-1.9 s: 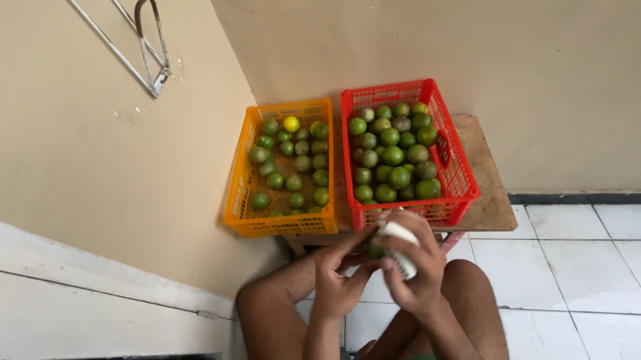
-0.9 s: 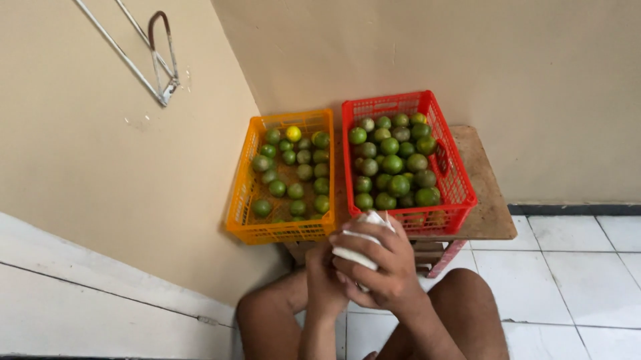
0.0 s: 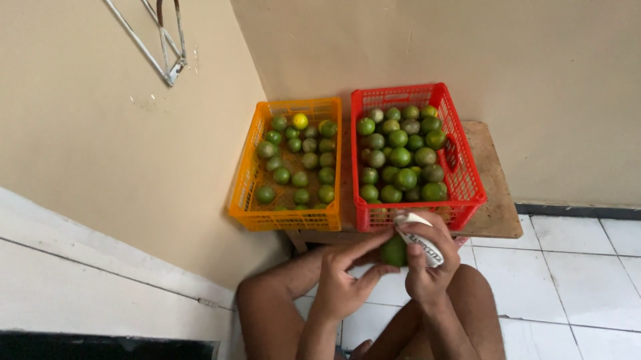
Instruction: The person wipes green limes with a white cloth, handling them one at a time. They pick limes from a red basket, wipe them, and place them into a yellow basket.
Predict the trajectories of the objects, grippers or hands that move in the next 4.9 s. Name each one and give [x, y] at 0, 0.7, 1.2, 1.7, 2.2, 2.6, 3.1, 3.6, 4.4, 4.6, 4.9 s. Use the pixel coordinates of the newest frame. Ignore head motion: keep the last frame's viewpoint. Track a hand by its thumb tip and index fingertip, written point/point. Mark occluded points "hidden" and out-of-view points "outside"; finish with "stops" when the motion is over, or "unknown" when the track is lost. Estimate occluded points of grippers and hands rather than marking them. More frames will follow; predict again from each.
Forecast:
white cloth with black lettering: [422, 241] [421, 258] [417, 255] [410, 257] [408, 258] [424, 252] [414, 255] [435, 267] [438, 242] [422, 230] [434, 266]
green lime: [395, 250] [392, 251] [391, 251] [383, 251] [390, 250] [396, 250] [390, 247] [401, 260] [415, 259] [411, 251] [402, 267]
left hand: [399, 266]/[394, 230] [393, 265]/[390, 228] [394, 267]/[389, 230] [385, 263]/[381, 230] [380, 259]/[388, 229] [400, 266]/[390, 231] [392, 261]/[384, 227] [402, 274]/[395, 239] [423, 280]/[407, 243] [415, 267]/[406, 234] [406, 279]/[405, 241]
right hand: [414, 244]/[402, 230] [410, 265]/[399, 258] [397, 256]/[394, 251] [396, 266]/[384, 253] [387, 256]/[377, 239] [415, 244]/[404, 225] [401, 254]/[396, 232] [426, 269]/[409, 252] [438, 241]/[422, 227] [428, 229]/[413, 216] [426, 266]/[401, 249]

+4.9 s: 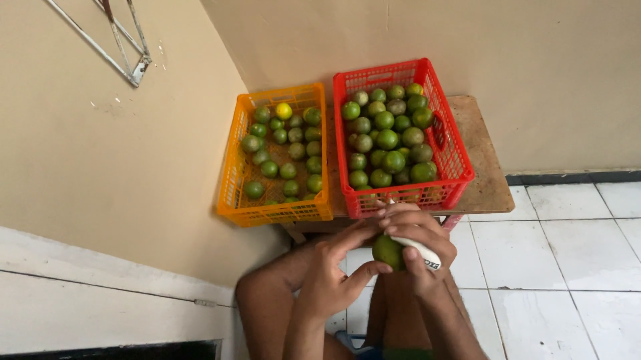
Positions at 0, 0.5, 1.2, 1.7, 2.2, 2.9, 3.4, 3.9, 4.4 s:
white cloth with black lettering: [419, 248] [407, 238] [400, 223] [419, 222] [407, 239] [408, 239] [415, 228] [407, 226] [406, 226]
green lime: [389, 251] [382, 241] [375, 217] [392, 231] [383, 233] [386, 236] [390, 232] [387, 234] [383, 230]
left hand: [392, 263]/[390, 225] [392, 254]/[383, 221] [369, 232]/[367, 209] [389, 244]/[375, 220] [394, 249]/[381, 211] [394, 250]/[385, 219] [399, 249]/[386, 211] [389, 248]/[389, 215] [387, 246]/[381, 209]
right hand: [410, 248]/[386, 233] [407, 257]/[378, 227] [382, 225]/[385, 197] [411, 236]/[414, 199] [394, 246]/[388, 218] [398, 242]/[385, 218] [411, 226]/[390, 209] [400, 228]/[389, 208] [399, 232]/[385, 206]

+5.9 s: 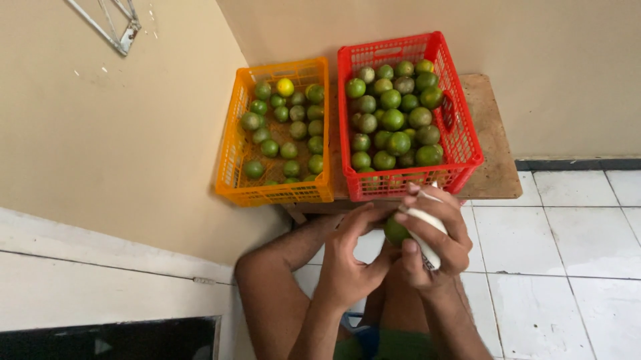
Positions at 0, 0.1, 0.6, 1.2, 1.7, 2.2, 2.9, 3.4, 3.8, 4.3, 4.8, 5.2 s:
white cloth with black lettering: [427, 230] [429, 230] [401, 221] [387, 210] [373, 199] [367, 199] [369, 194] [423, 123] [423, 123] [419, 124] stops
green lime: [398, 229] [400, 235] [384, 226] [365, 216] [359, 209] [340, 208] [345, 197] [376, 130] [368, 138] [370, 146] [364, 141] [359, 129]
left hand: [397, 241]/[396, 212] [394, 248]/[398, 219] [392, 234]/[384, 220] [372, 227]/[370, 199] [362, 226]/[357, 189] [352, 223]/[332, 196] [348, 216]/[334, 187] [372, 153]/[369, 126] [370, 153]/[372, 129] [365, 146]/[367, 141] [371, 137]/[369, 135] [374, 138]/[372, 136]
right hand: [411, 240]/[400, 218] [416, 238]/[400, 219] [385, 240]/[372, 211] [370, 208]/[369, 185] [371, 194]/[358, 176] [349, 198]/[355, 174] [363, 199]/[356, 174] [416, 128]/[423, 105] [416, 125]/[423, 106] [413, 127]/[418, 113] stops

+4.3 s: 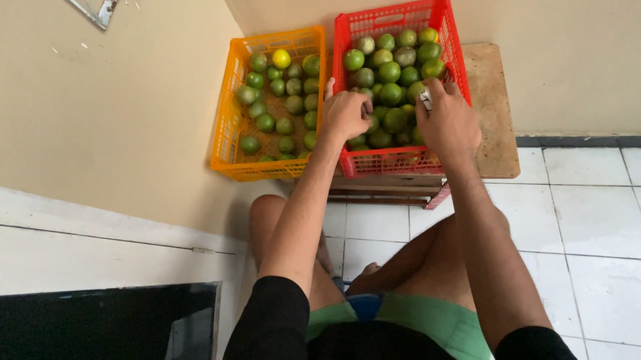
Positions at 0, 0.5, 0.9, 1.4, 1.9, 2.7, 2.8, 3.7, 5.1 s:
white cloth with black lettering: [426, 98] [425, 99] [424, 98] [424, 98] [423, 98] [428, 96] [427, 96] [379, 174] [372, 174]
green lime: [369, 123] [354, 115] [343, 94] [329, 109] [312, 126] stops
green lime: [249, 144] [249, 144] [249, 144] [249, 144] hidden hidden hidden [364, 166] [361, 178]
left hand: [367, 121]/[370, 116] [374, 111]/[373, 110] [378, 113]/[376, 111] [375, 106]/[375, 104] [266, 145]/[260, 117] [262, 134]/[247, 127] [254, 124]/[253, 118] [370, 178]/[361, 148] [372, 188]/[366, 156]
right hand: [419, 101]/[425, 86] [418, 102]/[424, 89] [417, 103]/[423, 88] [423, 107]/[419, 89] [426, 107]/[419, 82] [426, 106]/[420, 85] [426, 106]/[420, 85] [367, 184]/[367, 141] [353, 201]/[357, 154]

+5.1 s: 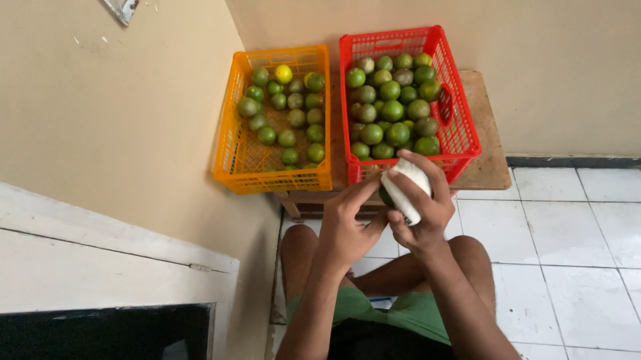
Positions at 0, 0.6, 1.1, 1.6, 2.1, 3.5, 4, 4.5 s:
white cloth with black lettering: [407, 190] [413, 221] [419, 171] [408, 209] [418, 211] [444, 196] [431, 207] [432, 203]
green lime: [387, 195] [396, 193] [404, 192] [391, 185] [395, 189] [407, 204] stops
left hand: [395, 205]/[394, 173] [410, 215]/[402, 183] [405, 209]/[394, 170] [404, 210]/[398, 174] [397, 209]/[393, 173] [414, 227]/[403, 185] [406, 220]/[402, 182] [414, 217]/[409, 180]
right hand: [390, 217]/[389, 171] [382, 241]/[387, 213] [426, 173]/[399, 161] [383, 227]/[387, 195] [390, 227]/[396, 201] [463, 205]/[441, 173] [429, 224]/[417, 189] [427, 214]/[419, 184]

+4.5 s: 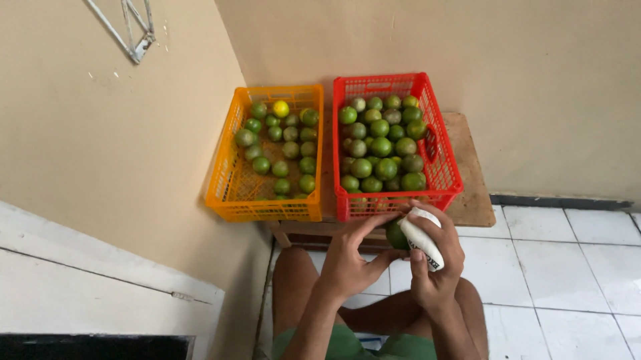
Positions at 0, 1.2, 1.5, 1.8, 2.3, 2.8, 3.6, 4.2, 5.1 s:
white cloth with black lettering: [423, 237] [412, 196] [415, 199] [407, 210] [420, 203] [424, 200] [424, 204] [419, 204] [438, 205]
green lime: [399, 234] [385, 193] [384, 193] [383, 202] [383, 199] [393, 204] [402, 214] [395, 213] [390, 203]
left hand: [406, 250]/[401, 214] [398, 211]/[385, 173] [390, 212]/[379, 173] [389, 215]/[384, 181] [390, 217]/[377, 180] [397, 222]/[392, 185] [413, 236]/[402, 196] [396, 228]/[400, 193] [397, 224]/[385, 183]
right hand: [418, 247]/[410, 218] [407, 200]/[401, 169] [408, 202]/[399, 174] [393, 220]/[390, 192] [401, 200]/[407, 172] [421, 193]/[404, 176] [418, 209]/[406, 180] [414, 201]/[400, 181] [444, 192]/[438, 175]

